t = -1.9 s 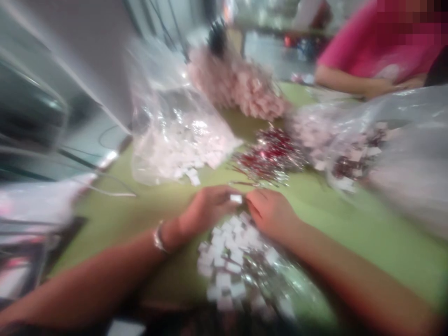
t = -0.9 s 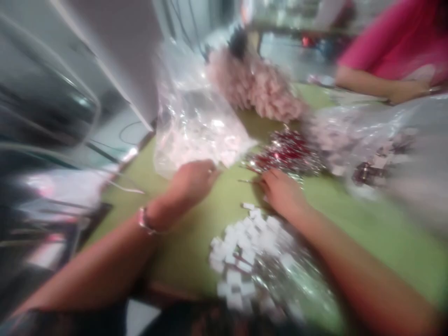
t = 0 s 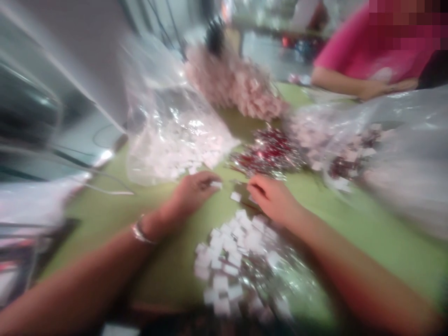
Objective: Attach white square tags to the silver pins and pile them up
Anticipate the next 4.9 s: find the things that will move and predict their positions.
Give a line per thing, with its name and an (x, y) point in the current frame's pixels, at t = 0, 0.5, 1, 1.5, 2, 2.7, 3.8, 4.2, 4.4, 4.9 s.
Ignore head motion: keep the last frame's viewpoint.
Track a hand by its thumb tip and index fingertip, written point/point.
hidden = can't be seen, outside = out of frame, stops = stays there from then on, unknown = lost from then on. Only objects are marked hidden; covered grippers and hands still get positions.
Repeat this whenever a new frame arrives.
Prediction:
white square tag: (216, 185) (231, 197) (232, 197) hidden hidden hidden hidden hidden hidden hidden
silver pin: (242, 184) (240, 197) (239, 198) hidden hidden hidden hidden hidden hidden hidden
white square tag: hidden hidden hidden (198, 172) (224, 186) (229, 198) (255, 198) (255, 198) (255, 198) hidden
silver pin: hidden hidden hidden (243, 180) (240, 188) (239, 197) (266, 207) hidden hidden hidden
white square tag: hidden hidden hidden hidden hidden hidden (207, 172) (206, 175) (205, 175) (222, 183)
silver pin: hidden hidden hidden hidden hidden hidden hidden (244, 177) (243, 177) (237, 185)
left hand: (218, 188)/(220, 183) (228, 197)/(232, 191) (232, 195)/(234, 189) (199, 174)/(199, 173) (228, 191)/(227, 182) (230, 206)/(235, 194) (211, 174)/(214, 172) (209, 177)/(212, 173) (209, 177)/(212, 173) (222, 180)/(225, 180)
right hand: (250, 188)/(249, 193) (244, 199)/(244, 204) (241, 204)/(243, 212) (248, 181)/(247, 184) (248, 190)/(247, 193) (241, 199)/(242, 203) (262, 181)/(263, 184) (250, 179)/(249, 183) (252, 181)/(251, 183) (247, 190)/(243, 191)

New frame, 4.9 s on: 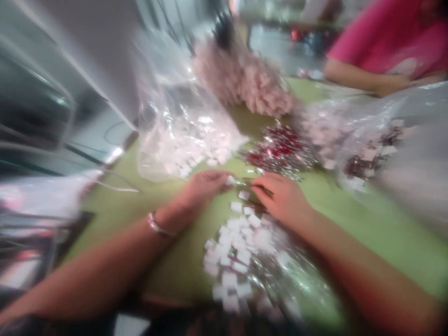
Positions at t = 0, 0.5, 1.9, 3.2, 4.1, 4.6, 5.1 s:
white square tag: (230, 180) (235, 187) (263, 196) hidden hidden hidden hidden
silver pin: (246, 183) (247, 189) (275, 205) hidden hidden hidden hidden
white square tag: hidden hidden hidden (231, 183) (240, 189) (241, 192) (241, 187)
silver pin: hidden hidden (271, 173) (242, 190) (249, 193) stops
left hand: (230, 177)/(233, 178) (236, 187)/(236, 182) (213, 168)/(217, 168) (231, 178)/(232, 176) (239, 192)/(239, 186) (239, 193)/(239, 190) (242, 190)/(238, 187)
right hand: (256, 187)/(252, 188) (257, 193)/(256, 201) (276, 175)/(274, 183) (248, 195)/(251, 202) (249, 195)/(259, 209) (251, 196)/(259, 207) (252, 194)/(262, 206)

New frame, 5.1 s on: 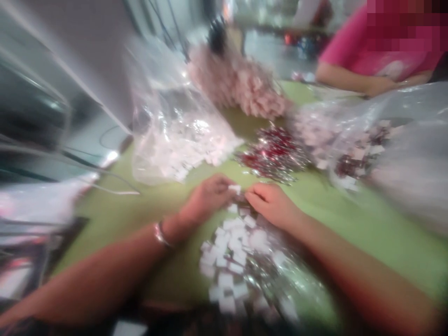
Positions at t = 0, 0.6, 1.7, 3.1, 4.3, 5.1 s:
white square tag: hidden hidden (223, 176) (233, 191) hidden hidden
silver pin: hidden hidden (256, 183) (245, 194) hidden hidden
white square tag: hidden hidden hidden hidden (210, 168) (231, 183)
silver pin: hidden hidden hidden hidden (266, 175) (246, 187)
left hand: (237, 192)/(233, 189) (225, 177)/(230, 166) (221, 176)/(222, 175) (234, 187)/(235, 186) (210, 169)/(213, 165) (231, 185)/(235, 178)
right hand: (246, 195)/(256, 207) (251, 189)/(254, 198) (262, 188)/(262, 190) (253, 194)/(253, 199) (273, 178)/(272, 180) (254, 191)/(255, 197)

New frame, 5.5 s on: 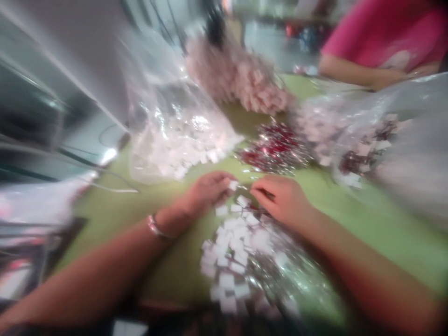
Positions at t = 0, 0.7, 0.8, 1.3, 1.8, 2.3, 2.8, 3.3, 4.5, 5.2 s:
white square tag: (233, 186) (240, 192) (239, 190) (243, 200) (243, 200) (243, 200) hidden hidden hidden hidden
white square tag: hidden hidden hidden (221, 173) (220, 177) (227, 176) (234, 183) (237, 189) (240, 200) hidden
silver pin: hidden hidden hidden hidden (257, 174) (253, 177) (244, 188) (247, 190) (248, 205) hidden
left hand: (235, 181)/(235, 183) (236, 186)/(235, 182) (224, 173)/(224, 162) (218, 173)/(224, 166) (224, 182)/(222, 176) (229, 177)/(229, 171) (235, 183)/(237, 181) (236, 188)/(237, 185) (219, 170)/(225, 157) (210, 170)/(209, 173)
right hand: (253, 190)/(253, 195) (251, 194)/(253, 202) (249, 197)/(251, 204) (267, 179)/(266, 182) (262, 183)/(262, 182) (260, 181)/(260, 185) (250, 193)/(253, 204) (256, 195)/(260, 204) (248, 189)/(252, 199) (279, 169)/(275, 170)

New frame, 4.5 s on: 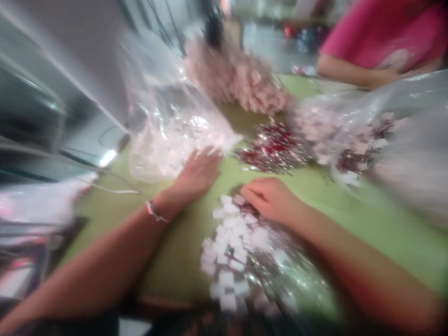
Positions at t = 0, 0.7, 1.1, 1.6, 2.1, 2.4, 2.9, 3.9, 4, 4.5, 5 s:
bunch of tagged pins: (246, 254) (246, 254) (246, 254) (246, 254) (246, 254) (246, 254) (246, 254) (258, 251) (262, 245) (273, 239) (341, 203)
white square tag: hidden hidden (218, 177) (229, 181) (236, 190) (239, 189) (238, 185) hidden hidden hidden hidden
silver pin: hidden (261, 180) (248, 182) (241, 186) (245, 194) (245, 193) (245, 189) hidden hidden hidden hidden
left hand: (219, 170)/(224, 157) (210, 170)/(208, 172) (221, 168)/(221, 172) (231, 181)/(230, 177) (234, 189)/(235, 185) (239, 188)/(238, 186) (236, 185)/(235, 183) (259, 277)/(254, 229) (259, 259)/(258, 223) (270, 249)/(273, 212) (298, 151)/(286, 148)
right hand: (247, 188)/(251, 198) (278, 168)/(273, 169) (254, 184)/(251, 184) (250, 189)/(250, 193) (250, 198)/(252, 203) (248, 193)/(249, 201) (245, 193)/(250, 205) (268, 288)/(249, 223) (273, 269)/(252, 218) (292, 251)/(273, 215) (355, 239)/(338, 190)

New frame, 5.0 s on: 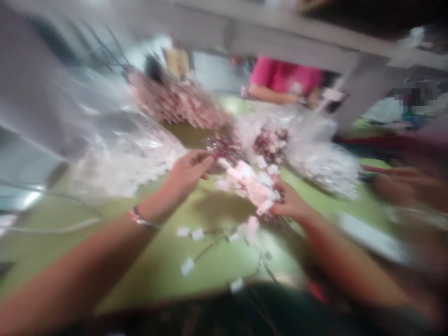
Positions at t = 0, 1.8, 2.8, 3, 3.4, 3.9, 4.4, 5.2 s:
bunch of tagged pins: (253, 187) (264, 157) (252, 144) stops
white square tag: hidden hidden hidden (164, 174) (177, 177) (198, 181) (204, 188) (205, 190)
left hand: (216, 158)/(215, 156) (228, 200)/(229, 189) (165, 177)/(172, 177) (160, 174)/(165, 173) (178, 176)/(182, 169) (199, 177)/(200, 181) (204, 186)/(203, 188) (205, 187)/(204, 189)
right hand: (262, 207)/(255, 179) (272, 150)/(271, 137) (225, 183)/(223, 183) (222, 181)/(222, 185) (216, 186)/(219, 193) (213, 188)/(216, 196) stops

